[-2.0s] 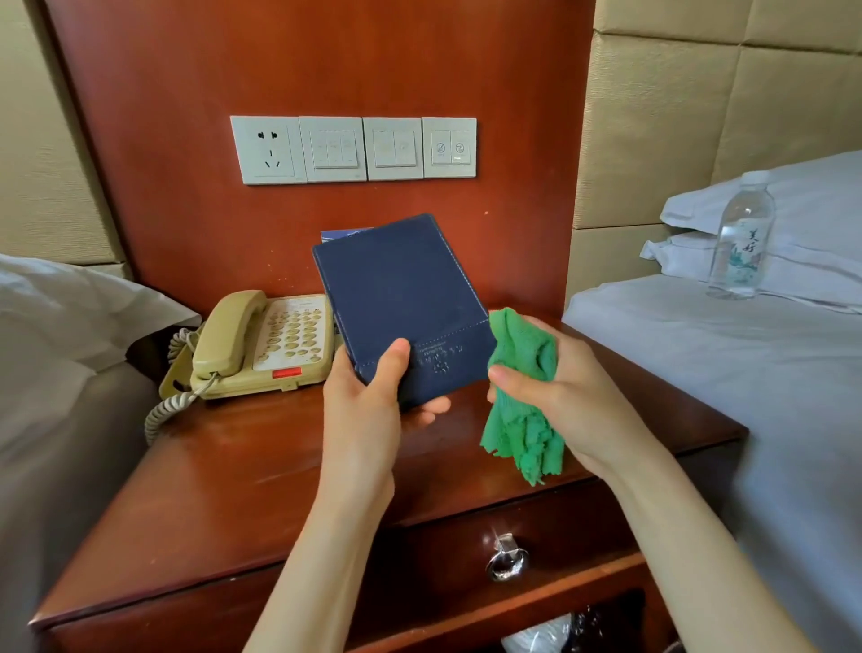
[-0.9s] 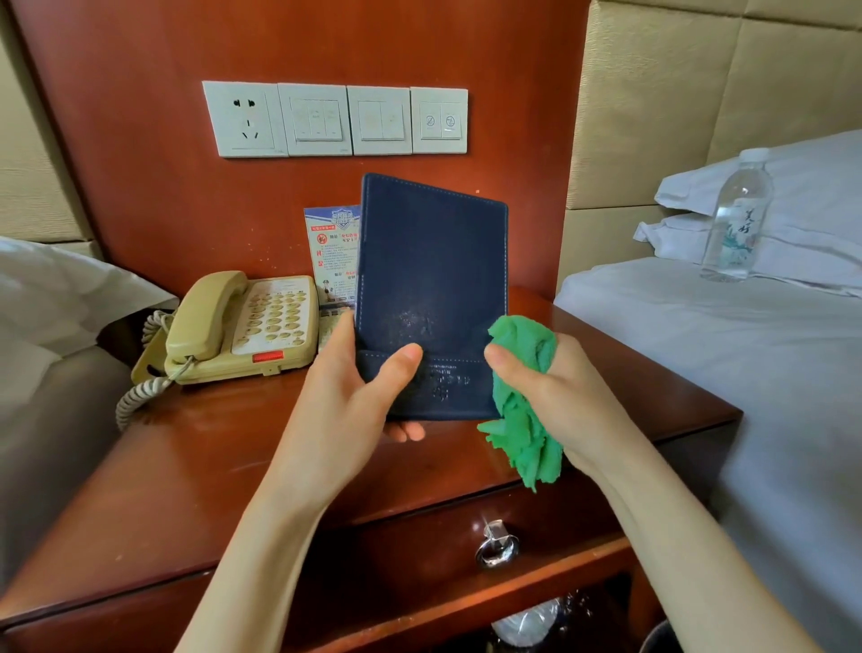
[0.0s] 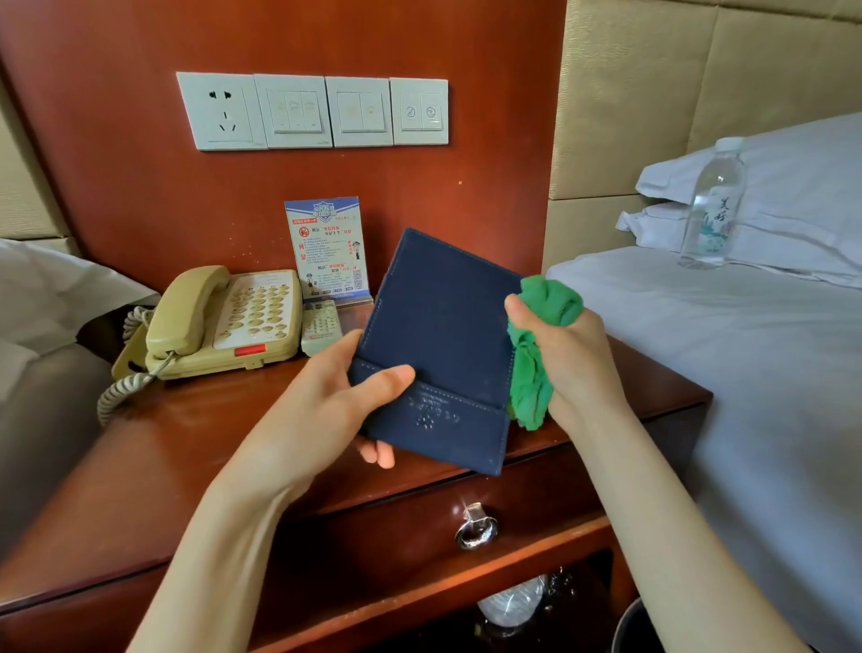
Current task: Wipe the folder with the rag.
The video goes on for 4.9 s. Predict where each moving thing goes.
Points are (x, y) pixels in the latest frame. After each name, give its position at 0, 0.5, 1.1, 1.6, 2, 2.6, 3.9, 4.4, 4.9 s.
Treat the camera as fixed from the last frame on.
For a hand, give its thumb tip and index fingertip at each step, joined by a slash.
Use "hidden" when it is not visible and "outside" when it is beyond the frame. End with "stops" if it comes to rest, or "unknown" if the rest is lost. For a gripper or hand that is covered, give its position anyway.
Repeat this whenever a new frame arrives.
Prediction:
dark blue leather folder: (442, 350) (386, 268) (345, 360) (353, 369) (353, 373) (305, 328) (307, 322) (330, 333) (359, 321)
green rag: (536, 347) (459, 358) (413, 424) (413, 420) (399, 429) (425, 406) (430, 378) (467, 363) (496, 397)
left hand: (406, 366)/(410, 355) (381, 297)/(359, 279) (312, 356)/(269, 337) (335, 365)/(299, 344) (331, 365)/(295, 343) (257, 351)/(222, 348) (268, 347)/(227, 336) (275, 352)/(241, 335) (285, 279)/(289, 274)
right hand: (502, 298)/(509, 293) (443, 290)/(436, 305) (422, 426)/(410, 411) (414, 430)/(389, 403) (403, 436)/(372, 411) (425, 349)/(411, 340) (414, 311)/(449, 274) (469, 292)/(484, 271) (457, 343)/(448, 320)

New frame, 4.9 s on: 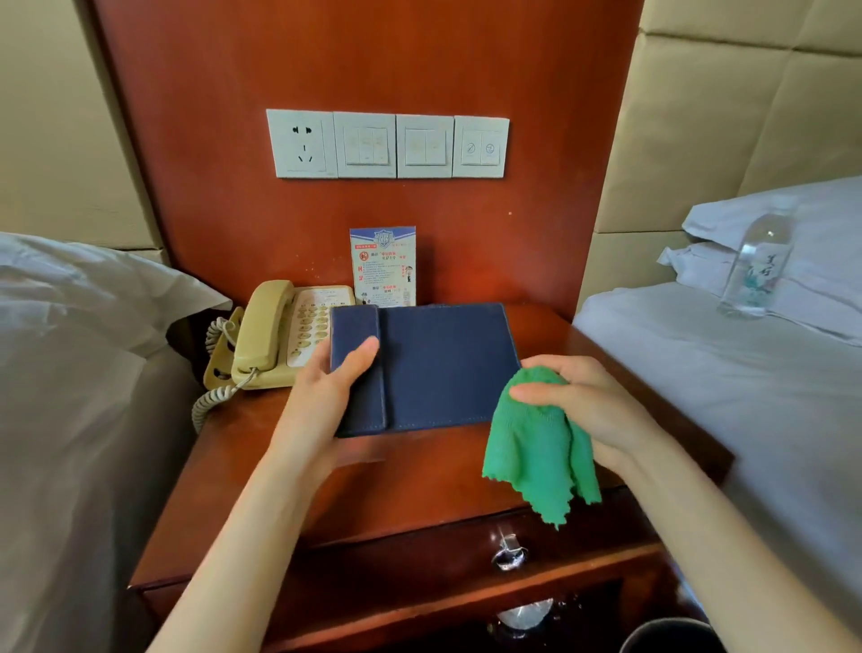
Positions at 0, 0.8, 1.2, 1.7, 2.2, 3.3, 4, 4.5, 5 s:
dark blue leather folder: (424, 368) (439, 328) (474, 384) (458, 403) (460, 398) (459, 400) (437, 424) (436, 424) (466, 446)
green rag: (539, 447) (489, 426) (520, 343) (481, 363) (482, 354) (536, 397) (519, 333) (464, 353) (408, 374)
left hand: (368, 330)/(365, 318) (426, 369)/(412, 337) (440, 371)/(446, 341) (426, 369)/(433, 345) (423, 370)/(434, 351) (418, 371)/(434, 349) (390, 310)/(411, 337) (365, 313)/(391, 317) (390, 339)/(414, 356)
right hand: (508, 394)/(502, 373) (488, 365)/(531, 317) (525, 289)/(557, 252) (445, 341)/(430, 296) (457, 333)/(457, 291) (484, 348)/(488, 300) (513, 333)/(529, 256) (462, 383)/(440, 363) (399, 415)/(382, 395)

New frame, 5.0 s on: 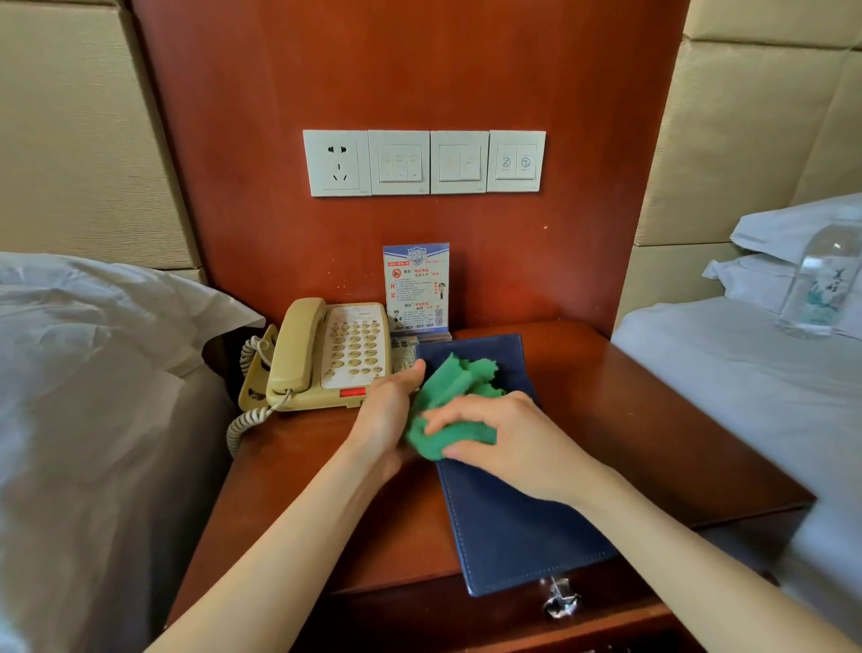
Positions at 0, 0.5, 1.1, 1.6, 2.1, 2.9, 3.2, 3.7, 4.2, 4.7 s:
dark blue leather folder: (509, 478) (547, 480) (502, 427) (478, 323) (481, 396) (469, 363) (488, 363) (482, 383) (439, 357) (469, 346)
green rag: (450, 401) (478, 359) (545, 372) (529, 309) (491, 403) (537, 329) (447, 372) (490, 330) (493, 367) (567, 340)
left hand: (427, 362)/(453, 380) (458, 382)/(484, 369) (412, 358)/(437, 336) (402, 328)/(420, 310) (423, 383)/(444, 371) (411, 346)/(423, 339) (404, 338)/(431, 333) (428, 351)/(452, 341) (383, 340)/(409, 332) (396, 327)/(421, 332)
right hand: (440, 444)/(423, 423) (466, 364)/(467, 340) (513, 340)/(517, 326) (539, 346)/(533, 323) (495, 410)/(495, 390) (506, 342)/(539, 276) (406, 420)/(401, 339) (463, 332)/(468, 279) (482, 379)/(477, 329) (532, 326)/(545, 297)

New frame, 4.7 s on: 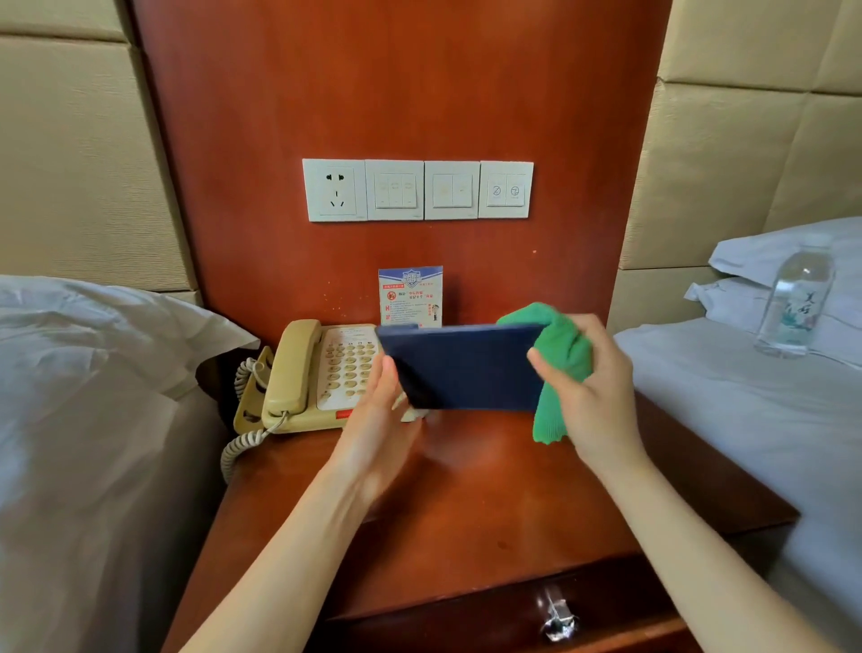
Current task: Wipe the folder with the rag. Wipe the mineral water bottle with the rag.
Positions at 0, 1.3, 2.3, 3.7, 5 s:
dark blue leather folder: (466, 368) (435, 409) (492, 360) (483, 392) (483, 392)
green rag: (559, 361) (560, 472) (574, 459) stops
clear mineral water bottle: (796, 298) (796, 298) (796, 298) (796, 298) (791, 278)
left hand: (393, 349)/(417, 353) (349, 362)/(397, 359) (368, 376)/(373, 363) (585, 322)/(604, 328) (798, 312)/(759, 284)
right hand: (526, 348)/(537, 320) (529, 400)/(535, 431) (528, 343)/(530, 357) (754, 326)/(731, 315) outside

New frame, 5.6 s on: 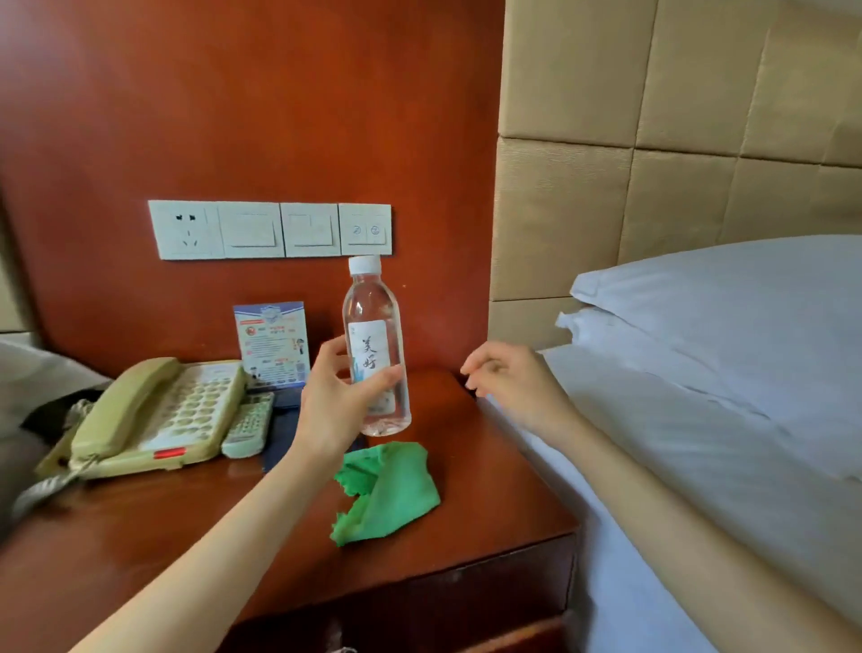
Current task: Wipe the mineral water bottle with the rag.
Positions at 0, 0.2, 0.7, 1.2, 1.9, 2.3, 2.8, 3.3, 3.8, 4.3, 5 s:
green rag: (387, 490) (387, 490) (354, 486) (205, 492) (214, 506) (288, 500) (228, 571) (323, 487) (266, 541) (289, 495) (226, 534)
clear mineral water bottle: (374, 350) (275, 393) (182, 456) (204, 460) (193, 452) (254, 442) (211, 435) (254, 475) (241, 442) (229, 470) (178, 444)
left hand: (398, 367)/(364, 335) (293, 405)/(284, 379) (180, 439)/(210, 438) (203, 446)/(248, 437) (175, 427)/(242, 420) (237, 429)/(279, 425) (174, 417)/(216, 407) (267, 452)/(279, 481) (205, 425)/(242, 423) (231, 455)/(269, 440) (135, 428)/(201, 423)
right hand: (472, 379)/(461, 376) (384, 430)/(373, 419) (338, 469)/(344, 460) (179, 498)/(172, 444) (196, 492)/(180, 449) (273, 422)/(287, 370) (230, 471)/(237, 425) (322, 392)/(325, 360) (267, 440)/(244, 426) (282, 399)/(285, 366) (190, 478)/(200, 426)

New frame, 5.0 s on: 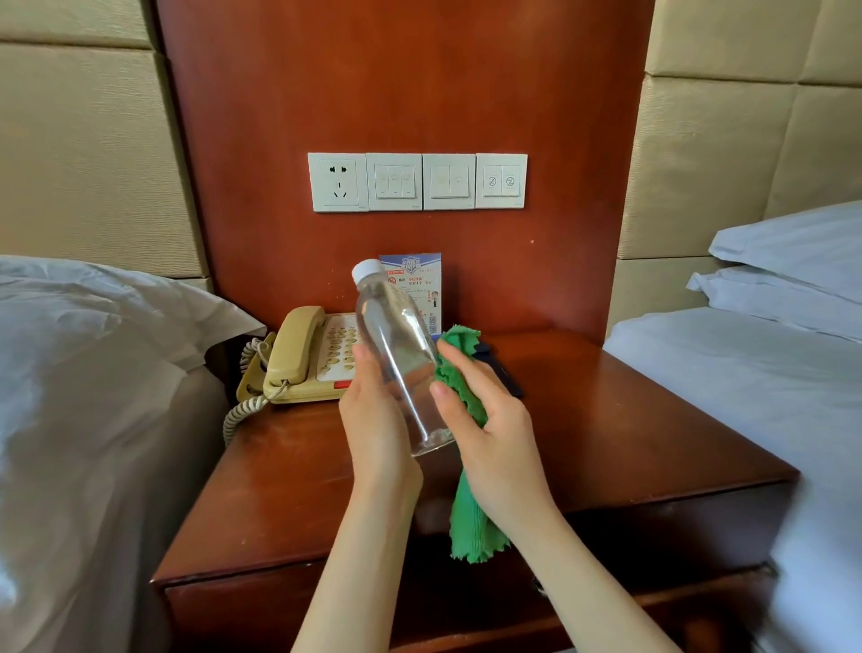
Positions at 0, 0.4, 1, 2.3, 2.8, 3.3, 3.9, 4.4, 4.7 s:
green rag: (469, 438) (512, 418) (494, 443) (528, 412) (485, 423) (511, 413) (522, 390) (573, 418) (570, 403)
clear mineral water bottle: (401, 358) (473, 379) (449, 371) (480, 388) (412, 383) (413, 370) (463, 371) (545, 399) (527, 361)
left hand: (363, 341)/(414, 342) (477, 346)/(503, 352) (415, 346)/(457, 353) (487, 341)/(502, 354) (393, 338)/(441, 341) (422, 328)/(445, 324) (493, 359)/(495, 344) (575, 419)/(563, 349) (537, 406)/(529, 305)
right hand: (432, 383)/(436, 336) (495, 329)/(496, 287) (472, 371)/(465, 336) (508, 340)/(514, 296) (467, 385)/(455, 337) (482, 377)/(475, 330) (511, 343)/(505, 291) (573, 329)/(537, 303) (606, 305)/(557, 274)

